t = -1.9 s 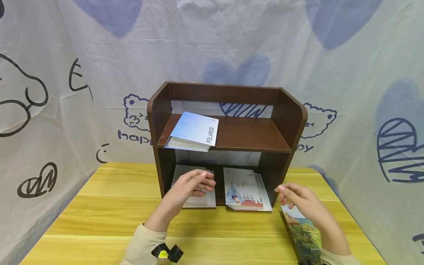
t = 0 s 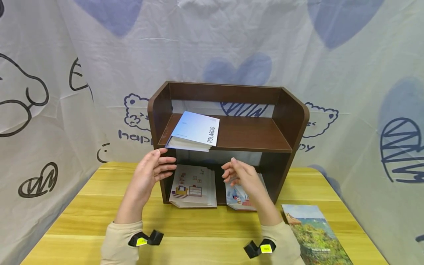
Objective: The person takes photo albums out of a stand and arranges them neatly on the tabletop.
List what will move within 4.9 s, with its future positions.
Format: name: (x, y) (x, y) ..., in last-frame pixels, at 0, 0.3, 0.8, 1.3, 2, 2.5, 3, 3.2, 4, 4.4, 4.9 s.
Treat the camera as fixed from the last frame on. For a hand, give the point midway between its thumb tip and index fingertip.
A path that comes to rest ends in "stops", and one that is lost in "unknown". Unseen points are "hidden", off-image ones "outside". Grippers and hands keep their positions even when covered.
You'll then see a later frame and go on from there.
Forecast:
blue and white Polaroid photo album: (195, 130) (195, 130) (195, 130) (194, 130) (197, 132) (198, 134) (199, 135) stops
left hand: (165, 149) (164, 148) (164, 147) (164, 148) (166, 151) (168, 153) (171, 155) (172, 155) (175, 157) stops
right hand: (225, 162) (219, 157) (212, 149) (208, 148) (211, 150) (214, 153) (216, 155) (216, 156) (215, 160) (215, 162) (214, 164)

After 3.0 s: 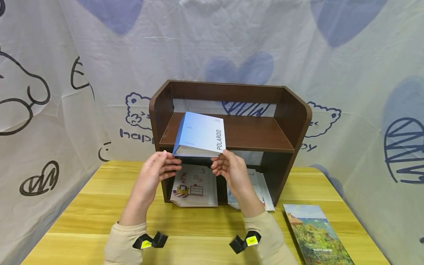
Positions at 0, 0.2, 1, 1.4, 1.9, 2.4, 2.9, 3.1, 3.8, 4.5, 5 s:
blue and white Polaroid photo album: (201, 134) (201, 134) (202, 135) (202, 136) (202, 137) (202, 138) (202, 139) (202, 140) (203, 142) (204, 146) (207, 150)
left hand: (171, 153) (173, 154) (176, 156) (178, 156) (178, 158) (178, 157) (179, 158) (179, 159) (180, 162) (182, 167) (186, 171)
right hand: (217, 154) (217, 155) (216, 159) (216, 161) (215, 163) (215, 165) (216, 166) (216, 166) (218, 166) (219, 168) (222, 169)

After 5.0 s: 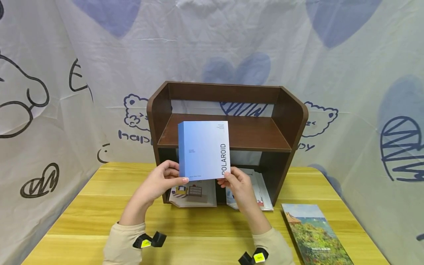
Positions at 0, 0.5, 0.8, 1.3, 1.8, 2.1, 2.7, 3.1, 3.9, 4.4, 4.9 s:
blue and white Polaroid photo album: (205, 150) (208, 152) (210, 153) (214, 156) (218, 158) (221, 161) (228, 165) (229, 169) (233, 178) (234, 182) (237, 186)
left hand: (185, 172) (187, 173) (189, 174) (191, 177) (195, 179) (197, 180) (203, 183) (205, 188) (209, 198) (211, 201) (212, 206)
right hand: (220, 170) (223, 171) (225, 173) (228, 176) (232, 179) (235, 181) (241, 185) (243, 187) (248, 194) (250, 197) (252, 196)

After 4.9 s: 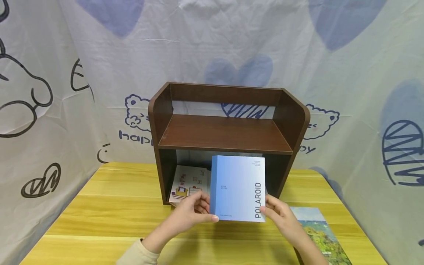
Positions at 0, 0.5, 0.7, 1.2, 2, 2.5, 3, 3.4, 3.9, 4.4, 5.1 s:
blue and white Polaroid photo album: (238, 188) (239, 192) (240, 193) (241, 194) (240, 198) (239, 200) (239, 202) (238, 203) (237, 203) (237, 207) (242, 214)
left hand: (213, 208) (213, 209) (214, 210) (217, 208) (216, 209) (215, 209) (215, 209) (215, 207) (214, 206) (216, 209) (220, 214)
right hand: (253, 198) (255, 199) (255, 200) (255, 199) (254, 204) (253, 205) (253, 207) (252, 209) (250, 209) (251, 211) (255, 211)

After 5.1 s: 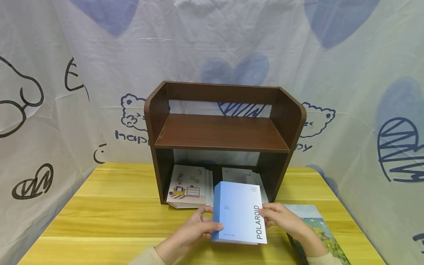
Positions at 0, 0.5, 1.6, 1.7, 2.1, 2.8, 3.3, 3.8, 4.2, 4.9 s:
blue and white Polaroid photo album: (239, 213) (241, 215) (248, 227) (248, 229) (251, 233) (252, 236) stops
left hand: (217, 213) (220, 215) (225, 226) (226, 227) (227, 231) (227, 235) (228, 236) stops
right hand: (252, 209) (253, 211) (259, 222) (260, 223) (262, 227) (262, 231) stops

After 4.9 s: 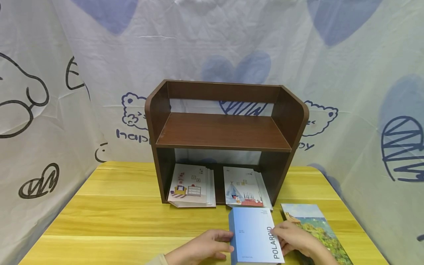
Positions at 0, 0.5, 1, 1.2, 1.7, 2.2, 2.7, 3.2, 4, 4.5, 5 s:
left hand: (231, 237) (231, 236) (231, 236) (231, 237) (231, 237) (231, 237) (231, 237) (231, 236) (228, 227) (227, 210) (225, 197)
right hand: (264, 231) (264, 231) (264, 232) (264, 231) (263, 230) (264, 230) (264, 230) (264, 228) (265, 213) (265, 200) (266, 197)

